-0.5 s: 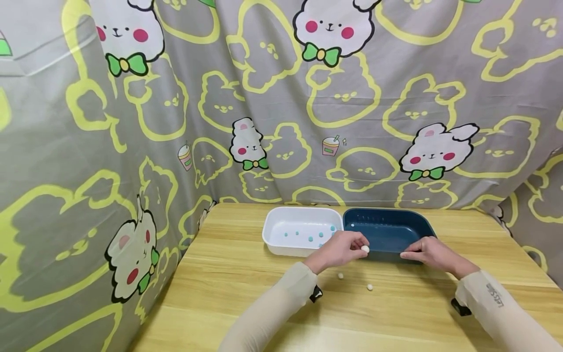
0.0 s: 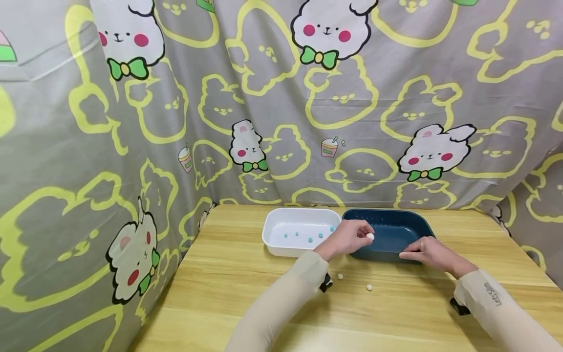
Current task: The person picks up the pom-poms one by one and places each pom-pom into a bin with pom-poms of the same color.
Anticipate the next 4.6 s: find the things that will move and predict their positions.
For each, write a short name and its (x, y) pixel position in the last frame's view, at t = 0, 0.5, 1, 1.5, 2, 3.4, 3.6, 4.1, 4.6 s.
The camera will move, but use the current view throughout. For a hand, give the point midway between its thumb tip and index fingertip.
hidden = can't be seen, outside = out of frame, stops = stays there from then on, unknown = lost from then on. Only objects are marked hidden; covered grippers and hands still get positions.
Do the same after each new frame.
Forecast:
large white pom-pom: (370, 237) (370, 230) (373, 227) (369, 227) (369, 228) (390, 226) stops
left hand: (376, 239) (376, 233) (377, 229) (374, 229) (373, 231) (353, 252) (348, 268) (343, 285) (343, 288)

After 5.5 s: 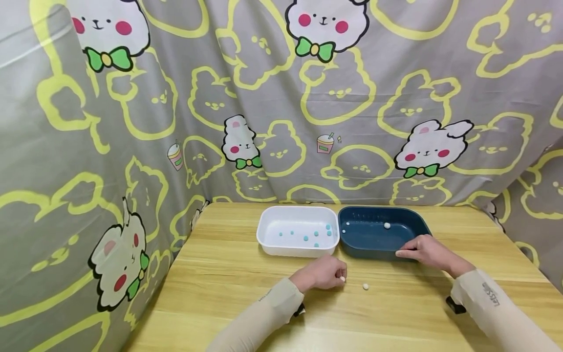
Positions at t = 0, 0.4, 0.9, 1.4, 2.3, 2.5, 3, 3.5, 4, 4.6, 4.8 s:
small white pom-pom: (343, 279) (344, 276) (347, 272) (351, 267) (357, 253) (358, 250) (362, 243) (364, 236) (365, 230) (367, 229) (366, 234)
left hand: (344, 284) (347, 283) (350, 278) (354, 274) (360, 259) (362, 256) (368, 248) (368, 240) (370, 235) (370, 232) (369, 229)

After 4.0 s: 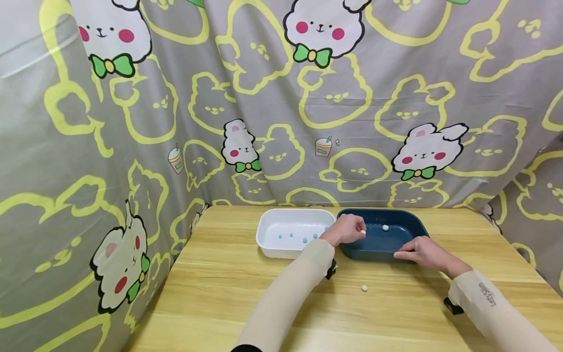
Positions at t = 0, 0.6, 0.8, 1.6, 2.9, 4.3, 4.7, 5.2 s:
small white pom-pom: (363, 232) (365, 231) (364, 236) hidden (345, 234) stops
left hand: (367, 236) (368, 234) (367, 230) (356, 255) (367, 296) (367, 293) (368, 290) (370, 284)

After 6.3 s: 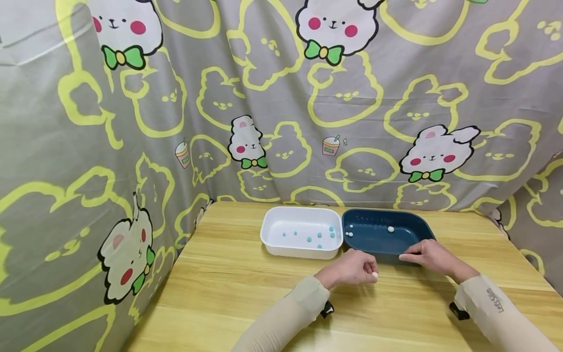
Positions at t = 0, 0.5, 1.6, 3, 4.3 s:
small white pom-pom: (375, 274) (379, 271) (395, 257) (398, 252) (376, 247)
left hand: (378, 281) (383, 278) (399, 264) (403, 259) (377, 235)

